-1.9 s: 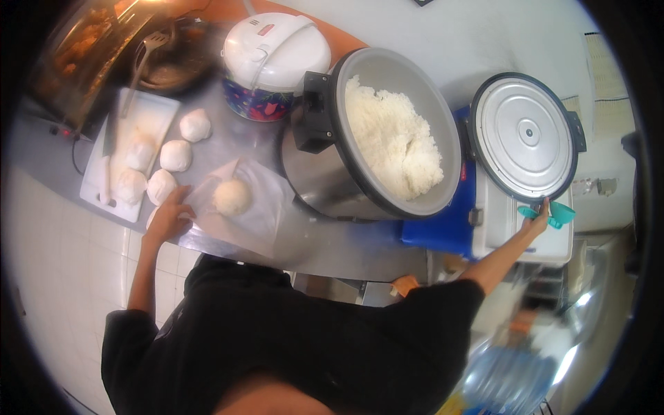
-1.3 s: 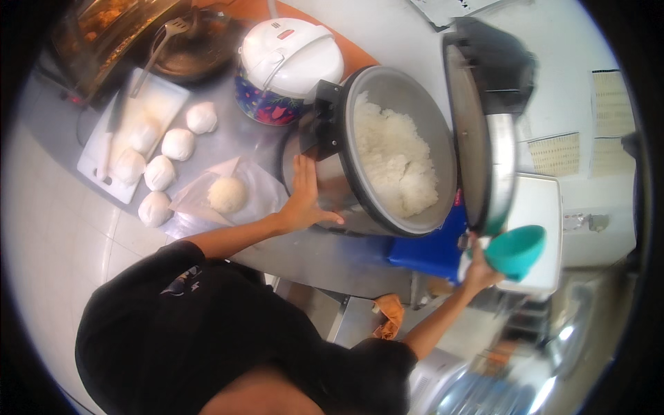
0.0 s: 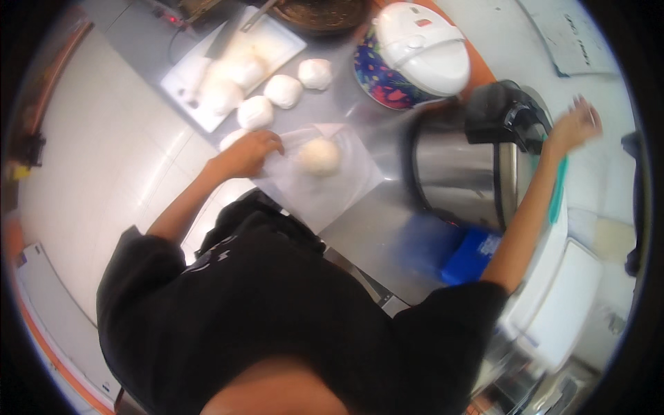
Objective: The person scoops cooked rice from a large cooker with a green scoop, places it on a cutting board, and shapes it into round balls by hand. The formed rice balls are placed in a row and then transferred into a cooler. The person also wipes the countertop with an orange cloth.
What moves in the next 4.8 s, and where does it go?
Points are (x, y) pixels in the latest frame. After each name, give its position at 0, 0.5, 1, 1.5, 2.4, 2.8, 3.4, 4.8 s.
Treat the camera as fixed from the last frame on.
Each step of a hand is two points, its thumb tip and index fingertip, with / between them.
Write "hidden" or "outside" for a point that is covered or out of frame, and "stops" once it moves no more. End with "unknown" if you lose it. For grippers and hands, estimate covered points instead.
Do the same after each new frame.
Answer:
rice ball: (319, 157) (319, 157) (319, 157) (319, 157) (301, 173) (308, 185) (310, 185) (303, 181)
translucent white wrapping paper: (322, 174) (317, 170) (315, 180) (311, 177) (308, 178) (310, 188) (319, 193) (302, 181)
left hand: (262, 165)/(280, 153) (260, 160)/(272, 156) (269, 182)/(271, 179) (291, 162)/(285, 149) (304, 180)/(315, 162) (301, 183)/(309, 166) (309, 193)/(317, 175) (279, 176)/(290, 160)
right hand: (578, 98)/(581, 103) (301, 221)/(308, 206) (332, 229)/(332, 227) (344, 190)/(356, 183) (311, 173)/(309, 172) (323, 200)/(332, 182) (352, 209)/(352, 202) (321, 205)/(326, 196)

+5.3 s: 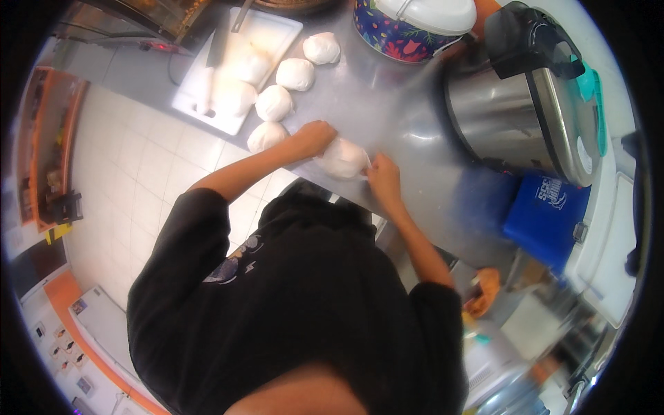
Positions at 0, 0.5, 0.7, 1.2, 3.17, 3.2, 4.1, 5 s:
rice ball: (342, 158) (345, 160) (347, 160) (337, 143) (279, 127) (286, 125) (485, 229) (627, 215)
translucent white wrapping paper: (342, 158) (344, 160) (347, 160) (339, 142) (283, 129) (290, 127) (476, 226) (623, 207)
wrapped rice ball: (321, 48) (321, 48) (321, 48) (321, 48) (386, 92) (398, 105) (590, 155) (618, 215)
left hand: (320, 152)/(331, 138) (324, 153)/(326, 159) (327, 147)/(336, 149) (324, 135)/(334, 128) (264, 125)/(270, 108) (271, 121)/(277, 103) (482, 224)/(479, 197) (632, 210)/(631, 170)
right hand: (364, 171)/(372, 164) (360, 157)/(358, 163) (357, 153)/(364, 160) (336, 142)/(339, 129) (381, 87)/(380, 77) (399, 101)/(395, 92) (588, 155)/(594, 150) (629, 203)/(630, 187)

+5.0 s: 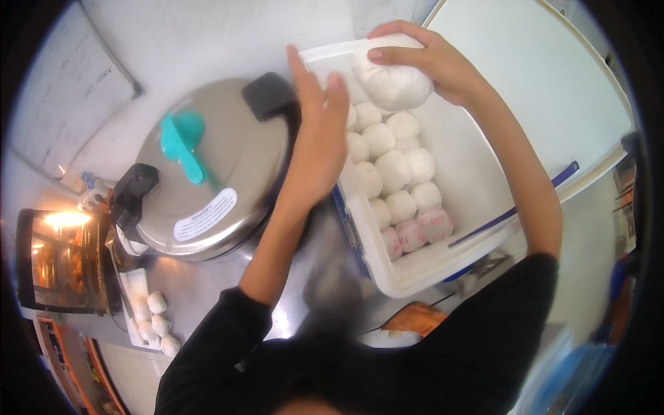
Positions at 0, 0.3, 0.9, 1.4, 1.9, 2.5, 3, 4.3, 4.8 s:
rice ball: (394, 73) (368, 104) hidden hidden hidden hidden hidden (365, 107) (365, 107)
translucent white wrapping paper: (394, 73) (368, 104) hidden hidden hidden hidden hidden (365, 107) (365, 107)
wrapped rice ball: (158, 302) (158, 302) (158, 302) (158, 302) (169, 294) (166, 314) (209, 317) (388, 90) (378, 83)
wrapped rice ball: (170, 345) (170, 345) (170, 345) (171, 338) (179, 335) (174, 329) (203, 335) (260, 321) (258, 326)
left hand: (333, 79)/(295, 56) (258, 281)/(275, 248) (209, 308)/(220, 302) (177, 330)/(167, 337) (191, 330)/(178, 328) (185, 322)/(169, 323) (218, 339)/(197, 313) (236, 309)/(254, 298) (235, 314)/(251, 304)
right hand: (375, 58)/(370, 40) (357, 91)/(362, 88) (378, 61)/(374, 63) (149, 317)/(153, 311) (178, 298)/(164, 290) (161, 315)/(165, 312) (205, 322)/(206, 305) (380, 82)/(397, 87) (364, 94)/(379, 69)

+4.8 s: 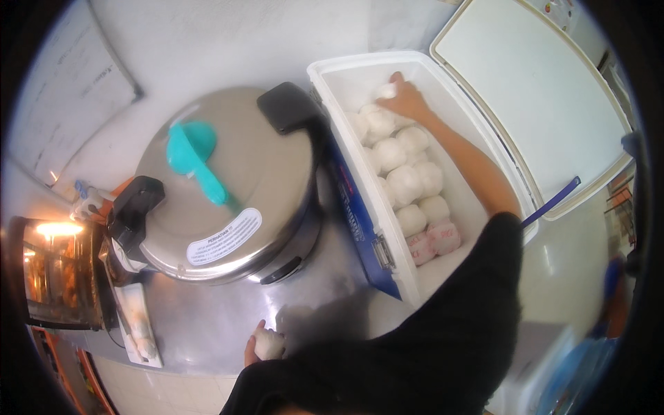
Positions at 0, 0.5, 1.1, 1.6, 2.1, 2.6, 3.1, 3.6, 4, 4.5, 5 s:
wrapped rice ball: (389, 95) (407, 111) hidden hidden hidden hidden hidden hidden hidden hidden hidden
wrapped rice ball: (269, 344) (290, 327) (402, 117) hidden hidden hidden hidden hidden hidden hidden hidden
wrapped rice ball: (139, 330) (139, 330) (139, 330) (139, 330) (139, 330) (151, 316) (299, 330) (410, 110) stops
wrapped rice ball: (146, 349) (146, 349) (146, 349) (146, 343) (145, 338) (168, 361) (212, 346) (287, 307) (295, 281) (429, 149) (384, 174)
left hand: (244, 333)/(259, 321) (274, 330)/(279, 296) (316, 332)/(337, 288) (184, 344)/(188, 334) (155, 331)/(139, 334) (185, 351)/(173, 349) (209, 346)/(222, 319) (243, 279)/(280, 251) (242, 274)/(264, 232) (345, 150)/(360, 129) (250, 255)/(284, 205)
right hand: (376, 107)/(390, 82) (346, 106)/(356, 111) (388, 120)/(398, 101) (411, 125)/(412, 111) (145, 405)/(94, 382) (161, 319)/(146, 323) (297, 350)/(285, 288) (406, 122)/(422, 103) (402, 120)/(412, 105) (401, 170)/(394, 127) (375, 177)/(383, 167)

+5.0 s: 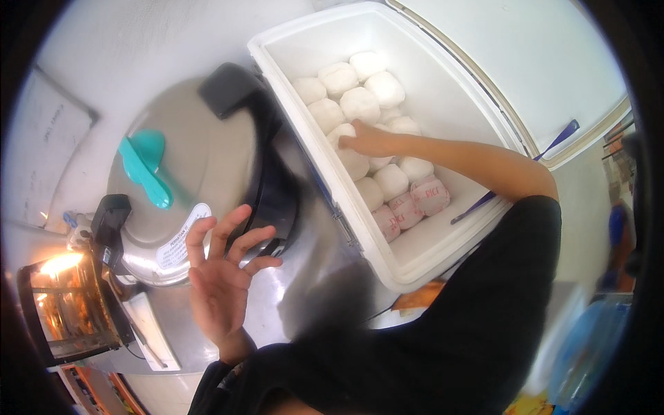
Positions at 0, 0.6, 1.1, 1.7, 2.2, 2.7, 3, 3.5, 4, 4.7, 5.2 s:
blue cooler's hinged lid: (534, 60) (521, 44) (474, 14) (417, 75) stops
orange cloth: (419, 297) (419, 297) (419, 297) (419, 297) (419, 297) (419, 297) (419, 297) (419, 297) (405, 301) (257, 347) (251, 332)
left hand: (180, 270)/(209, 208) (214, 314)/(234, 300) (222, 333)/(239, 316) (196, 363)/(203, 351) (189, 397)/(191, 391) (185, 413)/(183, 408) (181, 399)/(178, 391) (204, 364)/(206, 356) (250, 360)/(247, 347) (210, 328)/(211, 322) (213, 355)/(207, 347)

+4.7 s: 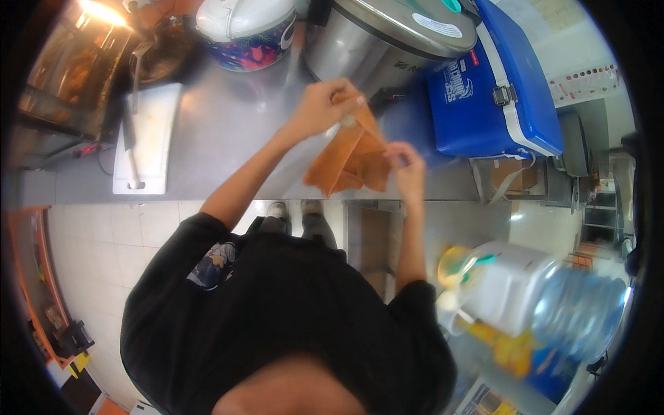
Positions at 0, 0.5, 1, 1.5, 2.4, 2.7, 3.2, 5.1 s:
orange cloth: (351, 158) (382, 129) (336, 150) (348, 157) (360, 151) (364, 170) (304, 100) (395, 131)
left hand: (364, 99)/(355, 100) (327, 133)/(315, 127) (238, 217)/(231, 212) (222, 175)/(223, 171) (186, 181)/(184, 178) (185, 182)/(184, 179) (178, 180)/(175, 178) (171, 175)/(167, 177)
right hand: (387, 149)/(389, 144) (399, 165)/(397, 156) (320, 128)/(360, 120) (358, 152)/(367, 137) (375, 149)/(381, 136) (344, 177)/(348, 169) (305, 118)/(305, 103) (374, 124)/(384, 118)

